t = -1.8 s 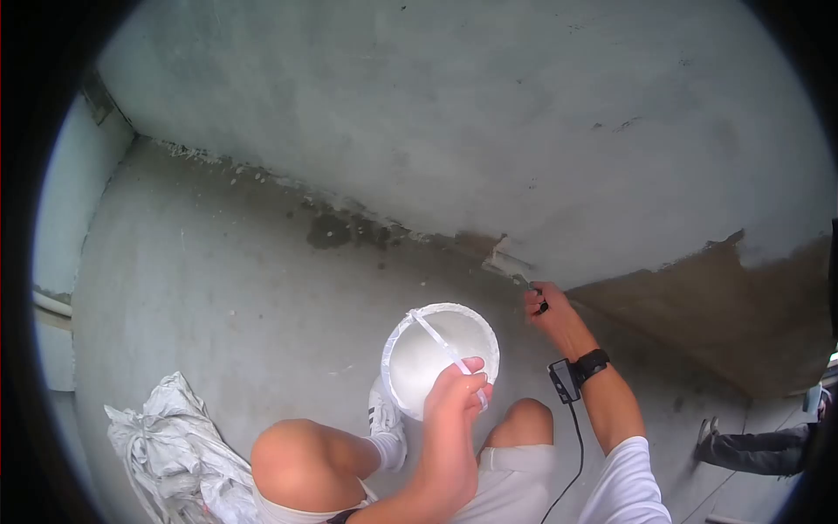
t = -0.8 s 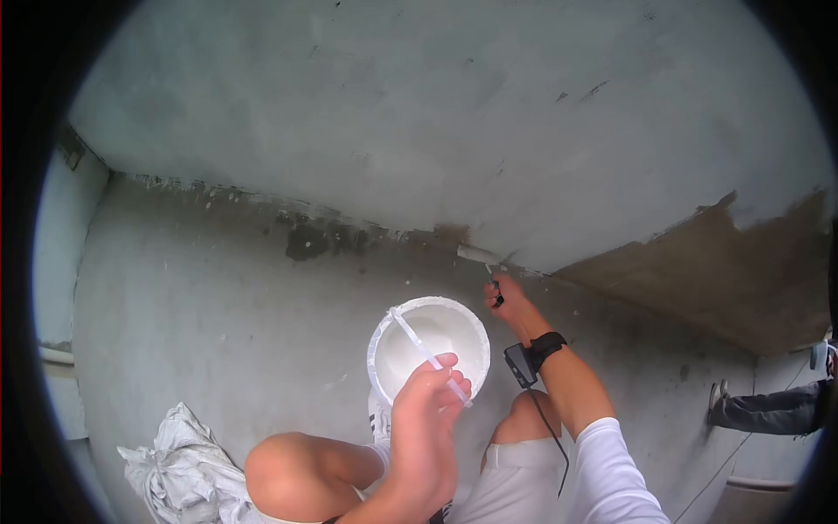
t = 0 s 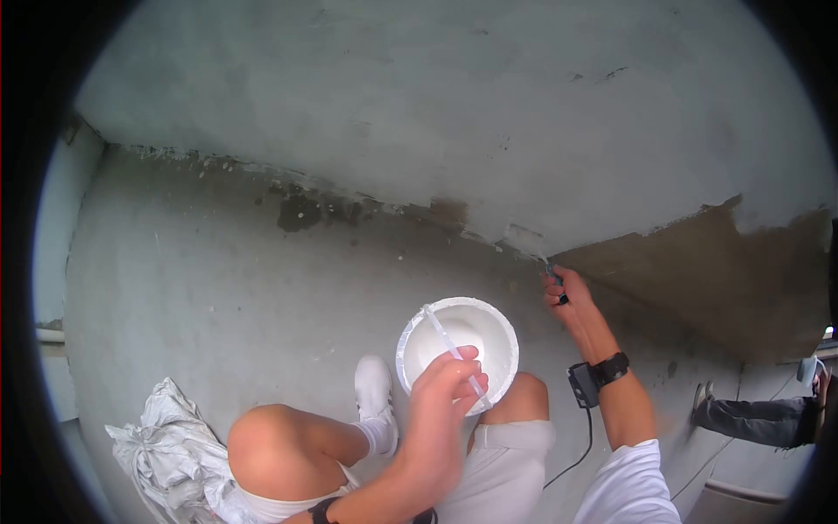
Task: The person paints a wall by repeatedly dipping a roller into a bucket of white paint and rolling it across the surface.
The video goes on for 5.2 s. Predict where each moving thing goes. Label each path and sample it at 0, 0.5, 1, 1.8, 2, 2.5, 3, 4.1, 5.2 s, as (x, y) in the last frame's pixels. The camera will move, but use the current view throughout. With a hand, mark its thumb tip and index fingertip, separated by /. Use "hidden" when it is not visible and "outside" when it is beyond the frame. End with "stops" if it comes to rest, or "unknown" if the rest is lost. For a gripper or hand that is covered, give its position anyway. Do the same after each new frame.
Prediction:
white paint bucket: (457, 354) (431, 349) (476, 390) (414, 386) (388, 336) (464, 284) (533, 313) (564, 309) (525, 255)
paint roller with blue handle: (546, 262) (553, 261) (561, 265) (591, 268) (577, 257) (605, 225) (584, 229) (619, 241) (535, 298)
left hand: (471, 361)/(476, 354) (497, 354)/(494, 343) (528, 385)/(528, 379) (404, 319)/(420, 321) (402, 297)/(420, 316) (484, 281)/(468, 295) (564, 327)/(542, 327) (579, 310)/(576, 322) (522, 229)/(510, 239)
right hand: (554, 267)/(549, 272) (566, 274)/(559, 281) (576, 269)/(567, 277) (613, 284)/(599, 291) (601, 276)/(589, 282) (629, 247)/(626, 260) (601, 237)/(599, 253) (632, 256)/(632, 275) (557, 321)/(543, 339)

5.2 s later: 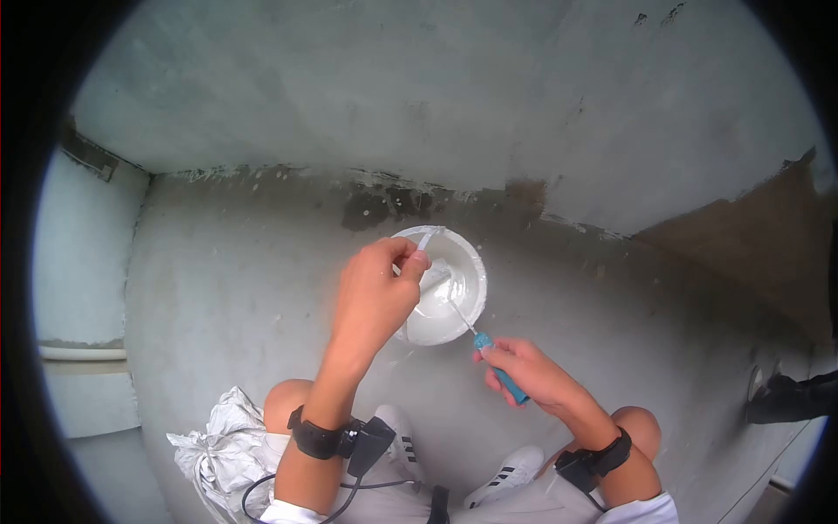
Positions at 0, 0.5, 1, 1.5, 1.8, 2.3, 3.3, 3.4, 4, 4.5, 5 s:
white paint bucket: (431, 284) (420, 258) (387, 245) (387, 241) (376, 250) (359, 268) (377, 261) (382, 255) (384, 256) (369, 256) (372, 262)
paint roller with blue handle: (465, 321) (483, 302) (489, 273) (561, 237) (538, 234) (539, 234) (551, 234) (548, 235) (538, 224) (562, 196) (561, 162)
left hand: (419, 259)/(418, 267) (406, 221)/(411, 231) (354, 202)/(364, 210) (354, 204)/(362, 212) (340, 213)/(349, 220) (323, 225)/(332, 236) (338, 214)/(347, 227) (334, 220)/(344, 233) (343, 206)/(349, 223) (332, 226)/(344, 238) (337, 223)/(348, 237)
right hand: (484, 348)/(478, 363) (507, 345)/(495, 352) (504, 331)/(499, 327) (563, 273)/(546, 278) (539, 253)/(530, 260) (536, 254)/(528, 263) (551, 253)/(544, 265) (549, 250)/(542, 261) (532, 240)/(526, 253) (562, 225)/(545, 249) (552, 211)/(534, 233)

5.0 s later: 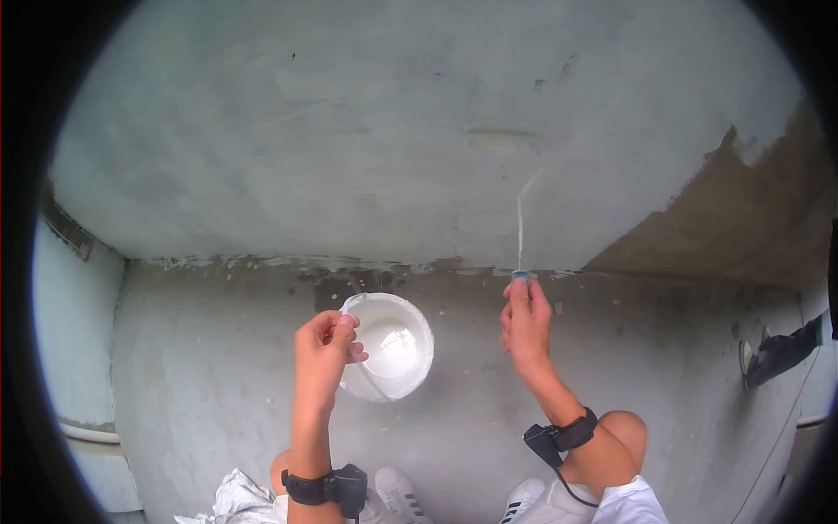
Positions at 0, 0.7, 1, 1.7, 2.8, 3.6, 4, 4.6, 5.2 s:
white paint bucket: (382, 346) (384, 344) (386, 345) (383, 341) (386, 342) (358, 346) (339, 348) (331, 348) (305, 348)
paint roller with blue handle: (520, 238) (506, 253) (501, 256) (550, 208) (504, 287) (514, 284) (494, 283) (461, 286) (443, 283)
left hand: (349, 316)/(358, 327) (349, 317)/(358, 328) (348, 314)/(357, 325) (349, 313)/(357, 324) (349, 314)/(356, 326) (338, 317)/(349, 324) (337, 323)/(345, 331) (329, 323)/(338, 329) (307, 324)/(314, 332)
right hand: (520, 279)/(508, 299) (506, 289)/(498, 310) (501, 287)/(495, 312) (551, 244)/(539, 276) (506, 292)/(503, 303) (522, 294)/(514, 303) (505, 289)/(500, 298) (466, 287)/(465, 295) (446, 286)/(446, 295)

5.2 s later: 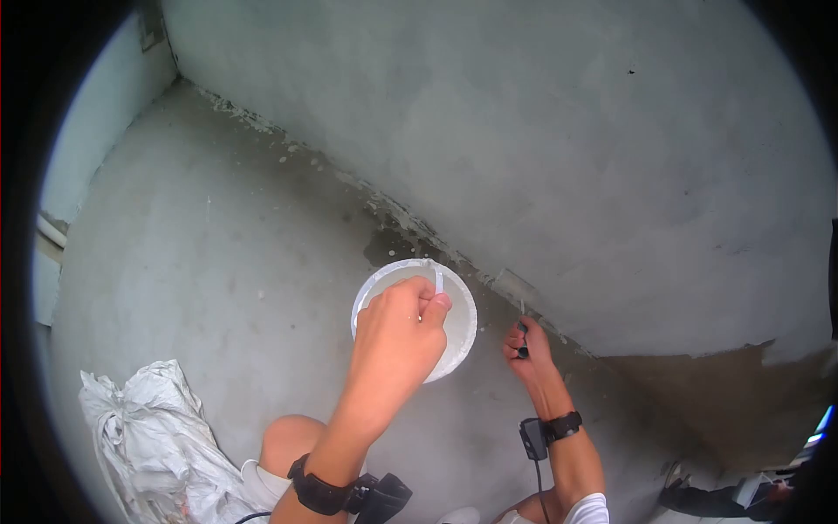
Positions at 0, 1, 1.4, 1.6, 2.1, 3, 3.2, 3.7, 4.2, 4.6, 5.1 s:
white paint bucket: (415, 320) (431, 337) (452, 332) outside hidden hidden hidden hidden outside (341, 49) outside
paint roller with blue handle: (521, 312) (754, 287) hidden hidden hidden hidden hidden hidden (729, 34) (706, 78) (701, 61)
left hand: (442, 298)/(431, 306) (447, 305)/(439, 312) (451, 358)/(445, 364) unknown
right hand: (521, 316)/(518, 324) (764, 313)/(765, 332) unknown

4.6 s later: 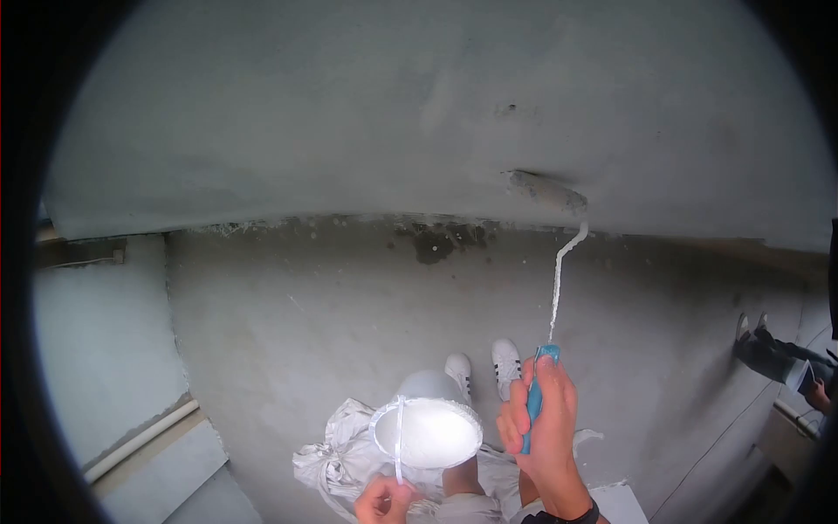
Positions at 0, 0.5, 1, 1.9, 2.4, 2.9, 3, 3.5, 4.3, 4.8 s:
white paint bucket: (427, 426) (413, 429) (422, 441) (442, 466) (450, 467) (466, 434) (498, 443) (491, 434) (513, 454) (506, 466)
paint roller with blue handle: (557, 295) (546, 299) (540, 305) (719, 341) (666, 313) (711, 345) (747, 339) (747, 350) (745, 312) (637, 287)
left hand: (405, 489)/(407, 496) (394, 487)/(397, 492) (401, 501)/(401, 507) (411, 522)/outside (412, 521)/outside (425, 494)/(422, 503) (452, 515)/outside (458, 502)/(451, 519) (473, 521)/outside outside
right hand: (545, 355)/(524, 381) (544, 349)/(520, 375) (540, 355)/(521, 379) (694, 457)/(662, 487) (652, 417)/(621, 448) (688, 451)/(668, 475) (732, 444)/(710, 476) (746, 449)/(718, 489) (738, 408)/(720, 448) (629, 333)/(618, 363)

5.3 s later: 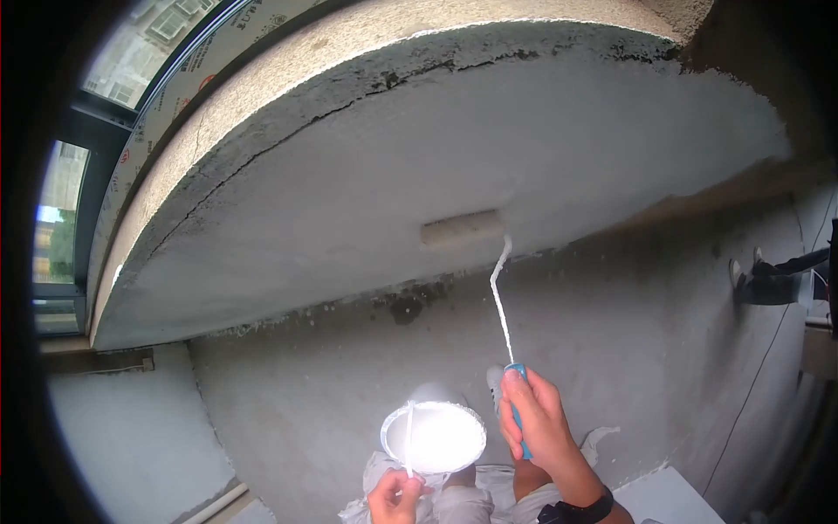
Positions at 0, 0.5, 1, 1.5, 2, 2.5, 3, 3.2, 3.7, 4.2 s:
white paint bucket: (433, 432) (415, 447) (397, 452) (450, 416) (440, 501) outside outside outside outside (236, 479)
paint roller with blue handle: (503, 318) (526, 314) (580, 297) (519, 282) (668, 299) (698, 499) (705, 495) (711, 493) (536, 334) (229, 354)
left hand: (414, 479)/(414, 492) (401, 488)/(404, 492) (396, 489)/(401, 492) (432, 452)/(437, 460) outside outside outside outside outside (219, 498)/(227, 502)
right hand: (511, 376)/(506, 401) (541, 398)/(528, 428) (602, 349)/(591, 384) (524, 291)/(526, 308) (673, 345)/(665, 379) (694, 509)/(685, 521) (693, 504)/(685, 512) (702, 509)/(692, 511) (570, 393)/(558, 422) (240, 378)/(259, 401)

